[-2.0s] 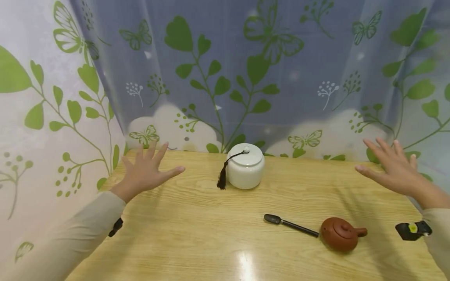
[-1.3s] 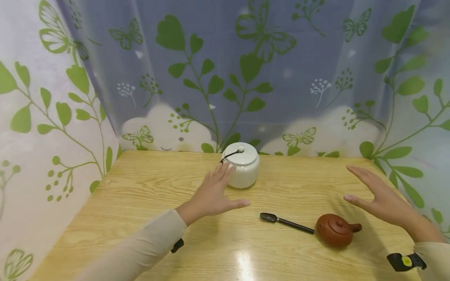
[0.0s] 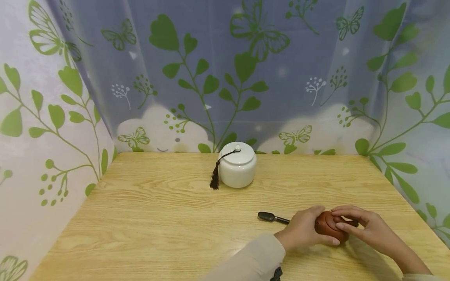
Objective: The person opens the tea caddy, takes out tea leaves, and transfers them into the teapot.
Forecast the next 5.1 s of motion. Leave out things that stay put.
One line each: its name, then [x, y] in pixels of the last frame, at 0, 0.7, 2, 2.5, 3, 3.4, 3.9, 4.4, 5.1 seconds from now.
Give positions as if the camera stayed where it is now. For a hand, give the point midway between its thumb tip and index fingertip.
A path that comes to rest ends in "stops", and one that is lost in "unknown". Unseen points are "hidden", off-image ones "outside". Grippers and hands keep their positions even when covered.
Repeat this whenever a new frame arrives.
brown clay teapot lid: [335, 221] [335, 221] [341, 202] [337, 206] stops
left hand: [327, 219] [328, 221] [327, 220] [327, 220] [327, 220] [327, 221] [307, 194] [255, 148] [208, 145]
right hand: [330, 214] [330, 215] [336, 195] [331, 200] [331, 199] [331, 199] [332, 185] [305, 164] [258, 151]

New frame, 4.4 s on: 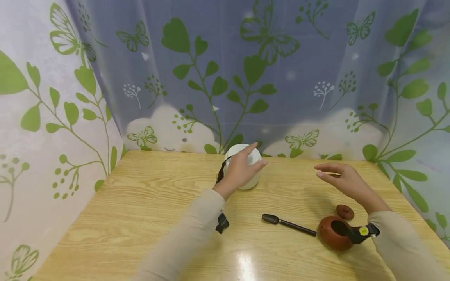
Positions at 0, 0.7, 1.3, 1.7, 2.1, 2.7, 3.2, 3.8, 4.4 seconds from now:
left hand: [261, 151] [215, 146] [223, 157] [232, 157] stops
right hand: [311, 168] [264, 154] [248, 148] [245, 149] [241, 148] stops

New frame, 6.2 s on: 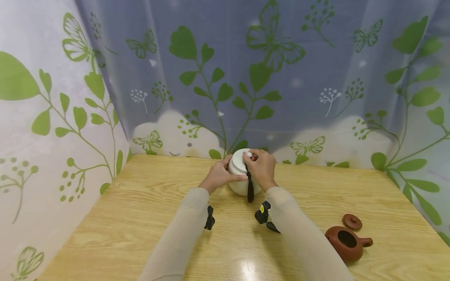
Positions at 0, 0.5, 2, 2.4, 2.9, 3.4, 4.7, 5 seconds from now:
white tea caddy lid with tassel: [245, 159] [245, 158] [280, 155] [284, 169] [287, 179] stops
right hand: [245, 154] [246, 153] [279, 149] [282, 163] [283, 172] [283, 173] [287, 173] [286, 182]

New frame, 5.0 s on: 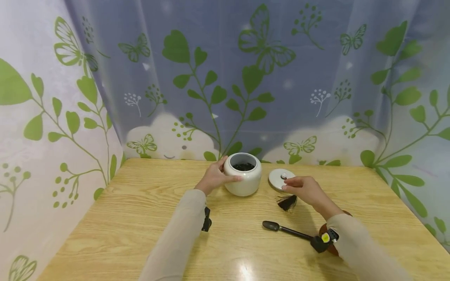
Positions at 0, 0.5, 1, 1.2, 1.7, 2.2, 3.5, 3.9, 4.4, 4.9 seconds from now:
black tea scoop: [289, 231] [289, 231] [287, 229] [284, 228] [266, 221] [266, 222] [268, 203] [273, 191] [276, 180] [269, 165]
right hand: [280, 182] [279, 214] [276, 223] [273, 222] [257, 216] [269, 221] [275, 196] [278, 186] [281, 174] [274, 161]

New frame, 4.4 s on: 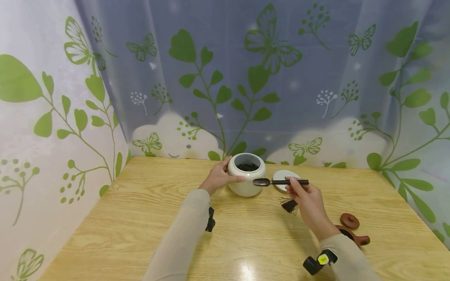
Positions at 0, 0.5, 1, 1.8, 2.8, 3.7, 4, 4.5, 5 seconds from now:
black tea scoop: [281, 182] [273, 166] [265, 160] [257, 163] [257, 165] [258, 164] [260, 163] [262, 163] [265, 160]
right hand: [285, 176] [279, 162] [267, 155] [256, 159] [256, 164] [259, 161] [262, 160] [265, 159] [268, 156]

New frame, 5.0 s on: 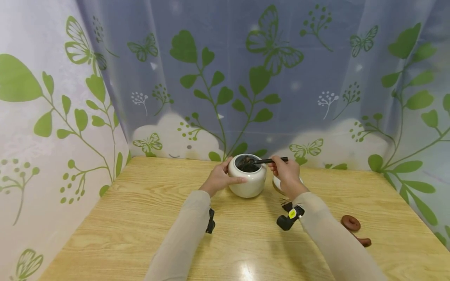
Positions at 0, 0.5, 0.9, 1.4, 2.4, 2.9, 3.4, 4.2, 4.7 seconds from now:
black tea scoop: [266, 161] [276, 160] [293, 166] [322, 180] [376, 231] [380, 239] [380, 236] [376, 233] [365, 221]
right hand: [269, 157] [280, 156] [299, 160] [326, 173] [377, 222] [381, 229] [379, 227] [377, 223] [363, 216]

